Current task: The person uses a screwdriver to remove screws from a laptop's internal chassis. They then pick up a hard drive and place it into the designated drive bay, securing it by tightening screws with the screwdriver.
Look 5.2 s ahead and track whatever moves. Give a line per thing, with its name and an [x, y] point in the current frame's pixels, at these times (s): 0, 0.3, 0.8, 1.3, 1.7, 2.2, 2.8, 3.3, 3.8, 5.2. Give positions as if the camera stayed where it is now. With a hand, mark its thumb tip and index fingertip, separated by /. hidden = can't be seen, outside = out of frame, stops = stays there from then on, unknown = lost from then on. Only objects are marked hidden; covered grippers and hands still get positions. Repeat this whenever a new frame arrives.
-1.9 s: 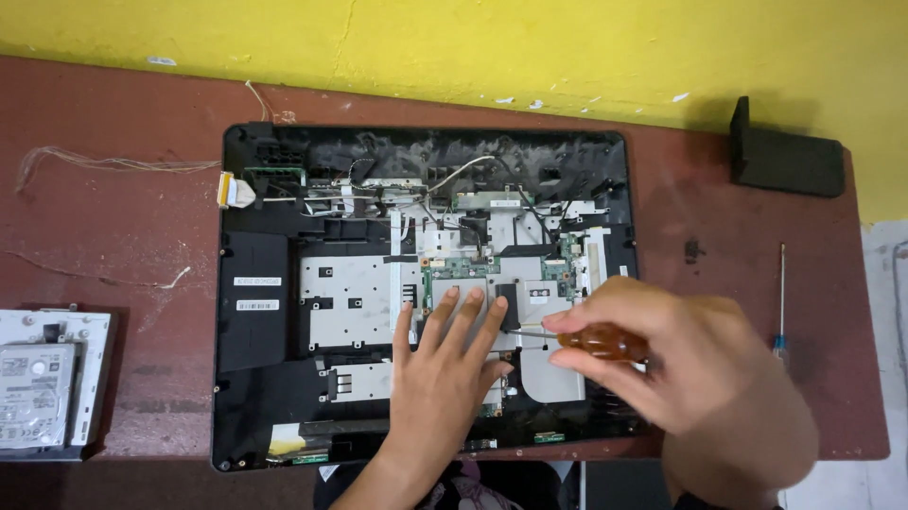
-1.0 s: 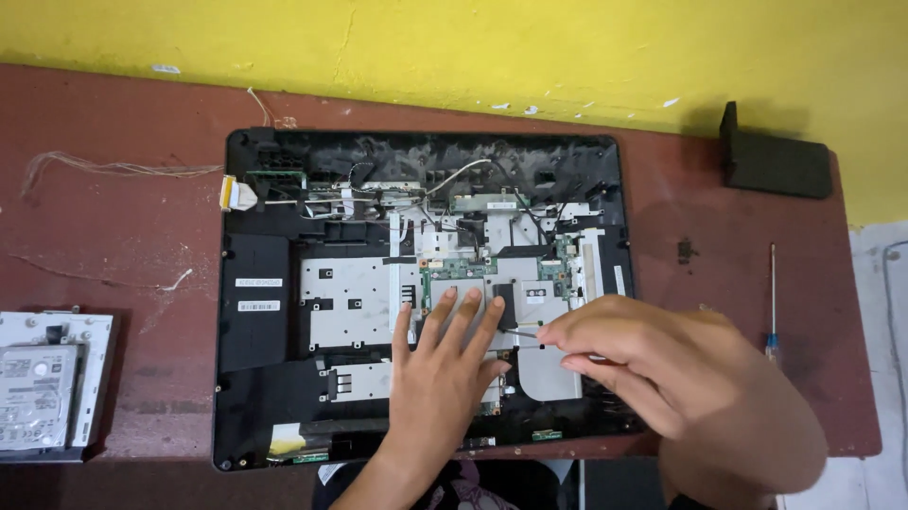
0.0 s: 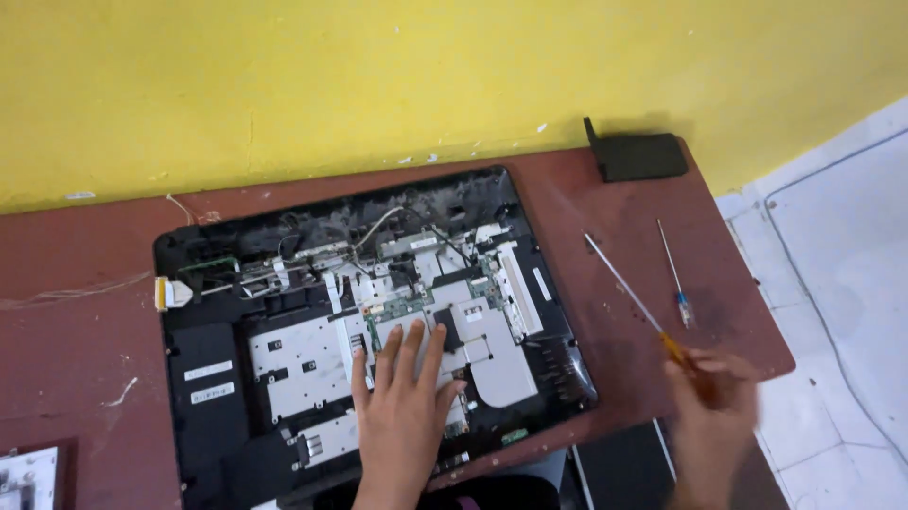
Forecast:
orange-handled screwdriver: [657, 330] [630, 319] [602, 314] stops
left hand: [461, 383]/[441, 330] [439, 393]/[418, 356] [413, 399]/[386, 362] [412, 399]/[384, 363] [247, 461]/[222, 444] outside/[307, 480] [338, 508]/[314, 499] [329, 507]/[308, 501] outside outside
right hand: [668, 370]/[702, 367] [634, 353]/[652, 349] [614, 352]/[629, 344] [627, 353]/[634, 346] [631, 351]/[637, 349] [640, 361]/[648, 363] [370, 507]/[358, 477] [358, 506]/[352, 484] [389, 493]/[368, 454] [374, 440]/[362, 415]

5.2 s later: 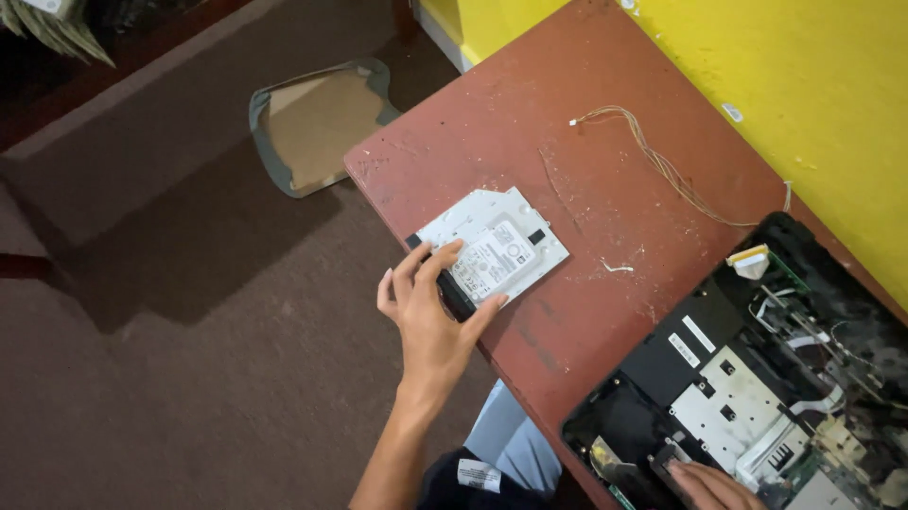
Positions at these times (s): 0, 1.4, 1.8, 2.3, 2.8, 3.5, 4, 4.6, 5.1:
silver hard drive with white label: [485, 264] outside outside [776, 509] [725, 493] [713, 491] [706, 492] [719, 498] [722, 496]
left hand: [504, 296]/[459, 250] outside outside outside outside outside outside outside [700, 480]/[719, 450]
right hand: [679, 503]/[672, 465] outside outside outside/[803, 457] outside/[744, 432] outside/[731, 440] outside/[724, 435] outside/[750, 460] outside/[731, 501]

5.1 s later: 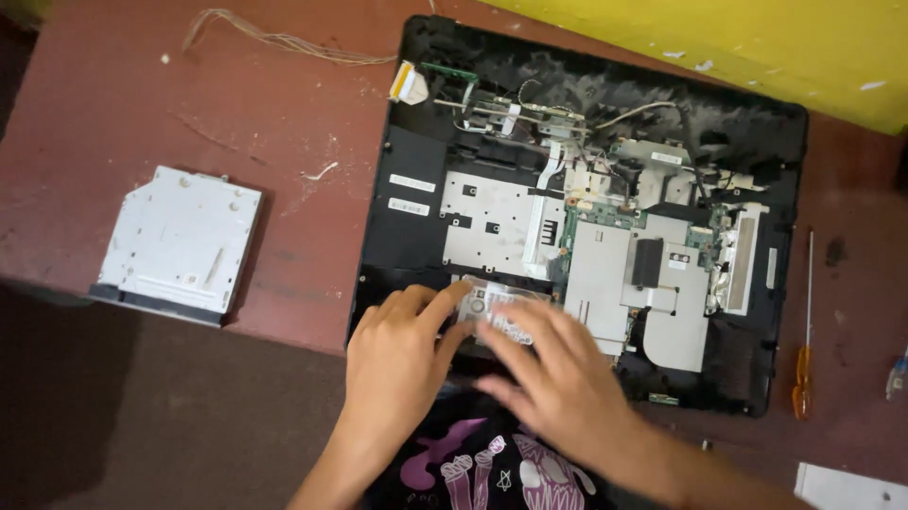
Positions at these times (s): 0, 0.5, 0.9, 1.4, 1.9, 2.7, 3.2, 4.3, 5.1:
left hand: [466, 320]/[464, 284] [468, 313]/[471, 279] [485, 316]/[473, 277] [486, 315]/[469, 280] [490, 319]/[468, 282] [485, 328]/[465, 280] [474, 333]/[482, 287] [487, 334]/[485, 291] [477, 377]/[468, 346]
right hand: [472, 389]/[481, 322] [483, 382]/[472, 361] [480, 378]/[470, 361] [475, 385]/[471, 364] [479, 385]/[475, 367] [474, 383]/[471, 368] [475, 386]/[473, 367] [477, 387]/[472, 372] [484, 392]/[488, 339]

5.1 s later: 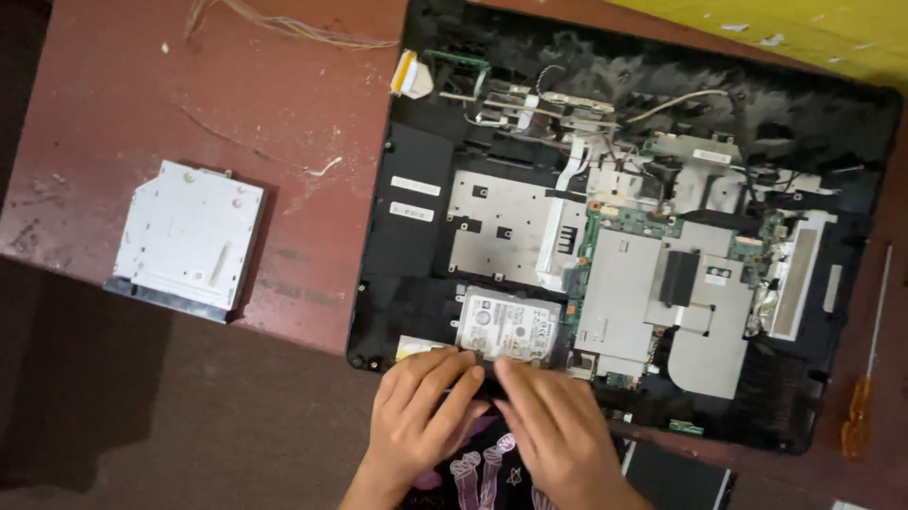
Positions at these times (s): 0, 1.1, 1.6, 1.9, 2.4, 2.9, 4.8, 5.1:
orange-handled screwdriver: [871, 357] [871, 357] [871, 357] [871, 357] [871, 357] [871, 357] outside outside
silver hard drive with white label: [509, 327] [502, 328] [504, 331] [499, 330] [500, 330] [501, 329] [530, 328] [530, 328]
left hand: [487, 403]/[479, 369] [479, 365]/[478, 366] [483, 371]/[481, 370] [497, 378]/[503, 346] [497, 368]/[501, 324] [505, 367]/[504, 328] [538, 436]/[537, 410] [530, 429]/[535, 402]
right hand: [496, 412]/[501, 360] [507, 399]/[498, 334] [511, 403]/[502, 338] [508, 404]/[502, 350] [515, 412]/[506, 346] [512, 410]/[506, 346] outside outside

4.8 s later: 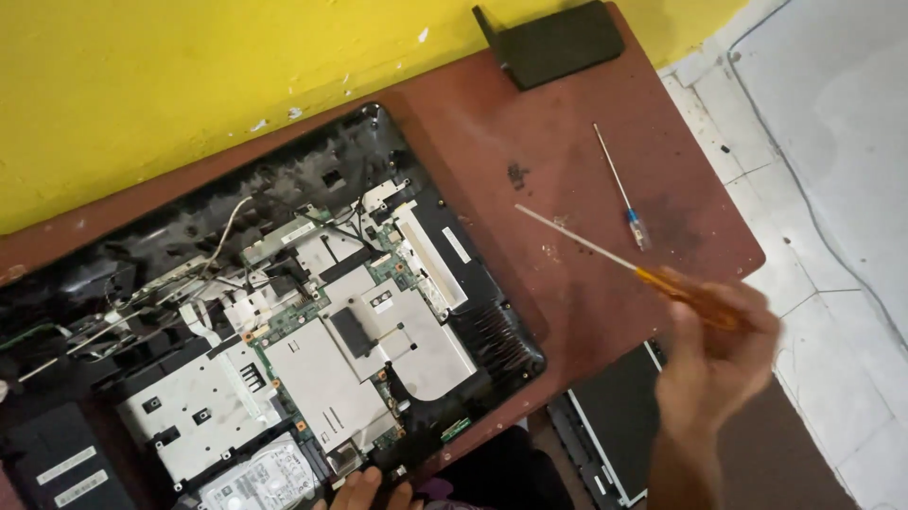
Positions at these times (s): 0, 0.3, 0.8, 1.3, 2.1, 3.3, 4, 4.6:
orange-handled screwdriver: [633, 268] [721, 269] [731, 270] [714, 270] [622, 326] [458, 456] [440, 463] [446, 445]
tiny dark screw: hidden hidden [597, 236] [583, 242] [470, 327] [339, 473] [313, 509] [318, 507]
left hand: [428, 508]/[414, 485] [424, 505]/[408, 479] [426, 504]/[407, 477] [430, 502]/[400, 467] [366, 493]/[354, 480] outside outside outside
right hand: [677, 302]/[723, 296] [791, 305]/[857, 299] [803, 287]/[873, 278] [781, 278]/[849, 266] [712, 308]/[773, 276] [564, 405]/[589, 352] [544, 411]/[566, 361] [543, 396]/[561, 349]

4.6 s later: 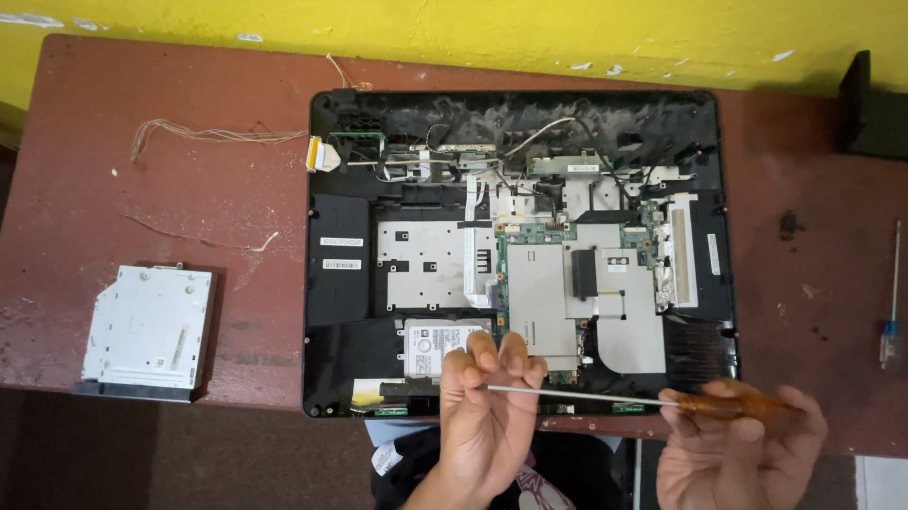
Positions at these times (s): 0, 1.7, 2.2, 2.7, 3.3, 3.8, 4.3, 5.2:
orange-handled screwdriver: [660, 402] [661, 390] [715, 365] [667, 298] [522, 300] [457, 319] [437, 325] [438, 323]
tiny dark screw: [481, 387] [488, 368] [521, 343] [468, 319] [405, 340] [382, 350] [372, 344] [372, 343]
left hand: [475, 384]/[475, 384] [485, 375]/[483, 360] [505, 436]/[467, 379] [440, 398]/[439, 370] [429, 394]/[431, 365] stops
right hand: [758, 421]/[786, 393] [748, 408]/[794, 380] [790, 369]/[751, 368] [782, 321]/[765, 273] [578, 292]/[578, 277] [503, 317]/[521, 228] [480, 323]/[481, 245] [481, 324]/[486, 259]

